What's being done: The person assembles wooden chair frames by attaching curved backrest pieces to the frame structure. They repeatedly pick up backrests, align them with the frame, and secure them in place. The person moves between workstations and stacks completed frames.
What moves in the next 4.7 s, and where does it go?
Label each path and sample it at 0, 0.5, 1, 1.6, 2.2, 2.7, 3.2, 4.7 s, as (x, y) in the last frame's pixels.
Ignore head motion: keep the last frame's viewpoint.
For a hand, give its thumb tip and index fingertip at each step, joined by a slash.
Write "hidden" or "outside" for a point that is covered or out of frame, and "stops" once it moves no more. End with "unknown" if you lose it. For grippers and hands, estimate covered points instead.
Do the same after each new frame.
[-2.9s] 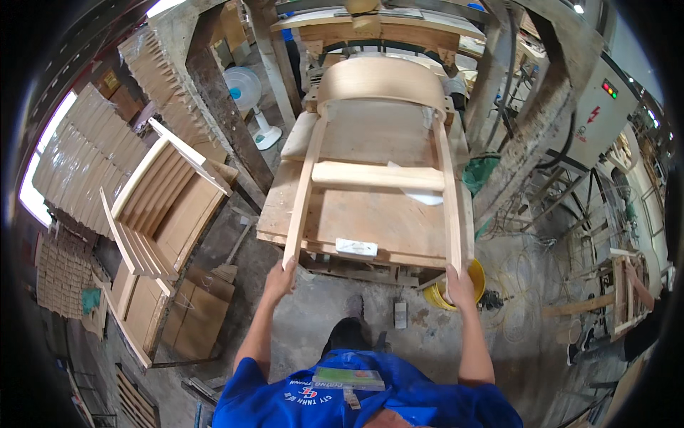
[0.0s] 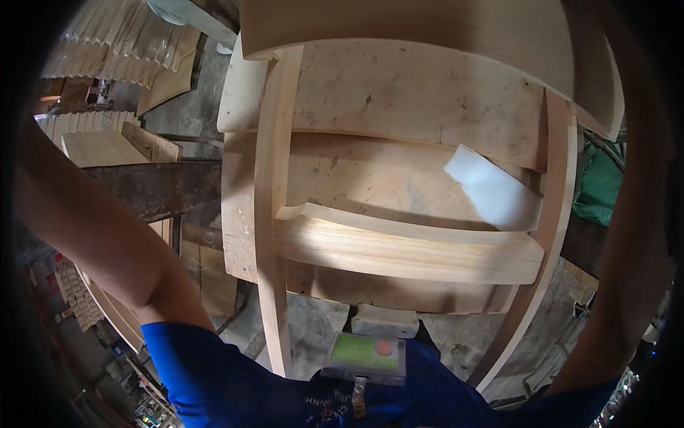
wooden chair frame with curved backrest: (406, 246) (407, 250) (408, 255) (425, 285) (439, 240) (430, 158) (422, 92) (431, 88)

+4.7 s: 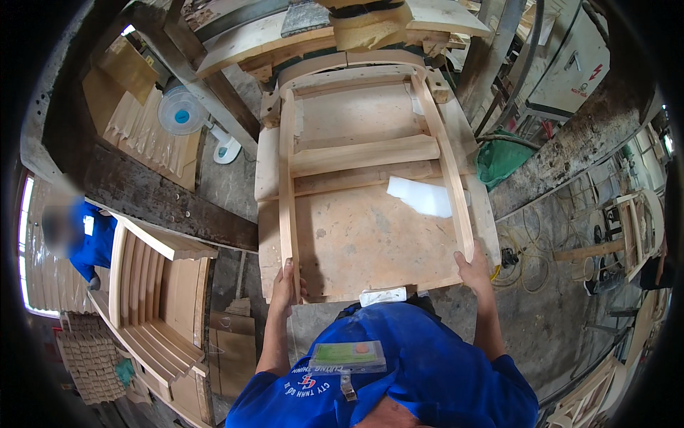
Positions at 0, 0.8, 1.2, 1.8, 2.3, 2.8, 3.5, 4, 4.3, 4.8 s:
wooden chair frame with curved backrest: (366, 154) (362, 155) (364, 156) (374, 156) (376, 155) (373, 154) (370, 155) (368, 155) (366, 159) (363, 174)
left hand: (288, 260)/(300, 269) (288, 259)/(299, 269) (289, 260)/(300, 269) (284, 257)/(298, 269) (274, 250)/(303, 266) (276, 257)/(296, 273) (280, 263)/(297, 274) (282, 263)/(297, 271) (269, 263)/(290, 274) (257, 256)/(256, 261)
right hand: (459, 252)/(467, 241) (460, 251)/(468, 239) (460, 251)/(470, 239) (456, 252)/(455, 244) (461, 247)/(449, 245) (460, 246)/(454, 251) (464, 246)/(457, 254) (466, 245)/(456, 252) (463, 253)/(452, 260) (459, 279)/(447, 285)

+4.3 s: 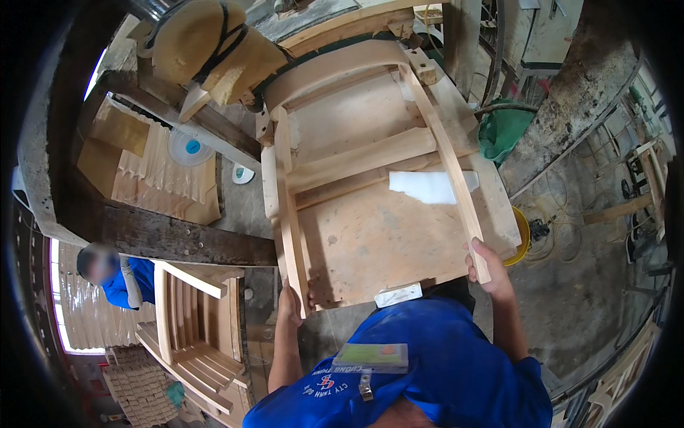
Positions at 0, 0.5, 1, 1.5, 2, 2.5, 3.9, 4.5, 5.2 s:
wooden chair frame with curved backrest: (361, 159) (362, 174) (380, 183) (384, 206) (395, 245) (446, 296) hidden hidden hidden
left hand: (288, 275)/(310, 283) (274, 271)/(274, 275) (319, 196)/(336, 196) (329, 208)/(338, 206) (348, 272)/(356, 259) (402, 307)/(405, 301) unknown
right hand: (477, 240)/(468, 248) (476, 268)/(466, 275) (470, 286)/(462, 289) (479, 316)/(476, 315) (485, 325)/(495, 311) (504, 359)/(512, 350) unknown

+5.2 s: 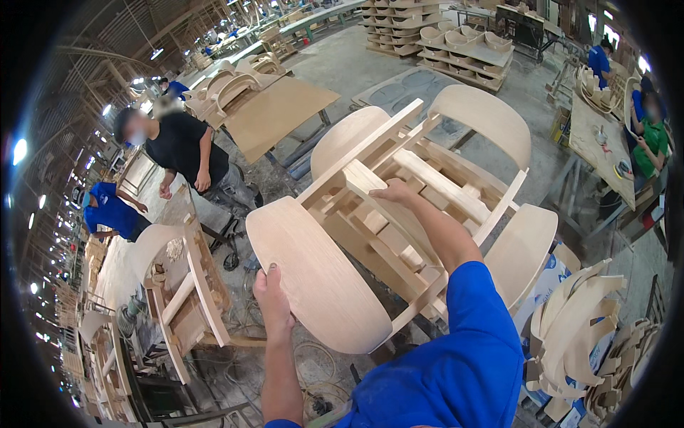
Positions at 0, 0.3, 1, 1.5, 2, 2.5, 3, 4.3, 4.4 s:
wooden chair frame with curved backrest: (393, 214) (400, 208) (412, 197) (371, 391) hidden hidden hidden hidden hidden
left hand: (274, 265)/(281, 261) (295, 242)/(300, 241) (337, 368)/(344, 368) outside outside unknown
right hand: (369, 195)/(383, 189) (380, 191)/(393, 191) (390, 160)/(398, 159) outside outside unknown

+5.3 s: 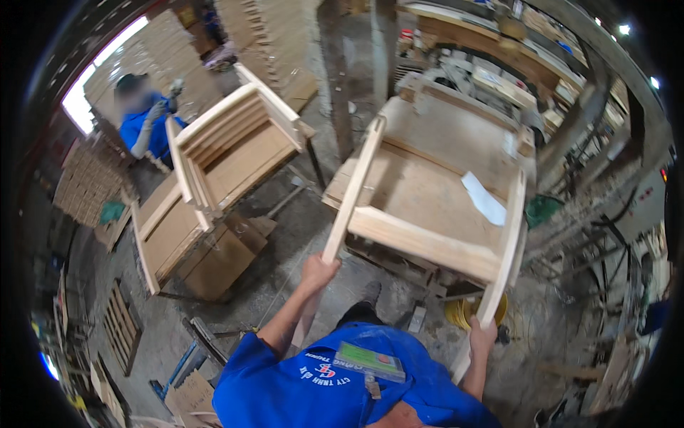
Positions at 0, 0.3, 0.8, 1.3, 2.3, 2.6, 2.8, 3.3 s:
H-shaped wooden chair frame: (423, 243) (431, 216) (429, 227) (435, 225) (435, 228) (433, 227) (434, 228) (439, 231)
left hand: (338, 262)/(331, 261) (352, 227)/(345, 220) (355, 234)/(347, 219) (389, 228)/(401, 208) (400, 224)/(411, 208) (395, 227)/(412, 206) stops
right hand: (474, 318)/(482, 315) (476, 293)/(484, 291) (464, 306)/(478, 300) (464, 305)/(477, 300) (464, 309)/(476, 306) (464, 309)/(474, 309) stops

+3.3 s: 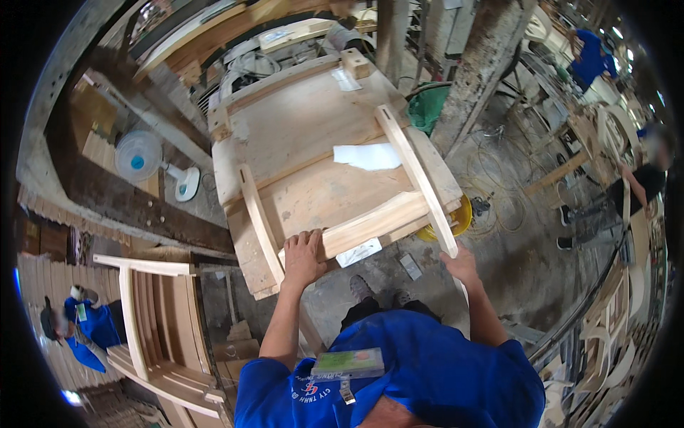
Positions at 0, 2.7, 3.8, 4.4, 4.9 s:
H-shaped wooden chair frame: (361, 228) (350, 237) stops
curved wooden backrest: hidden (466, 131) (319, 114) (330, 124) (344, 115)
left hand: (321, 263)/(319, 231) (371, 209)/(364, 171) (226, 163)/(214, 152) (231, 165)/(222, 159) (230, 164)/(221, 155)
right hand: (442, 255)/(451, 242) (590, 188)/(592, 176) (403, 100)/(406, 83) (398, 109)/(399, 91) (398, 108)/(400, 89)

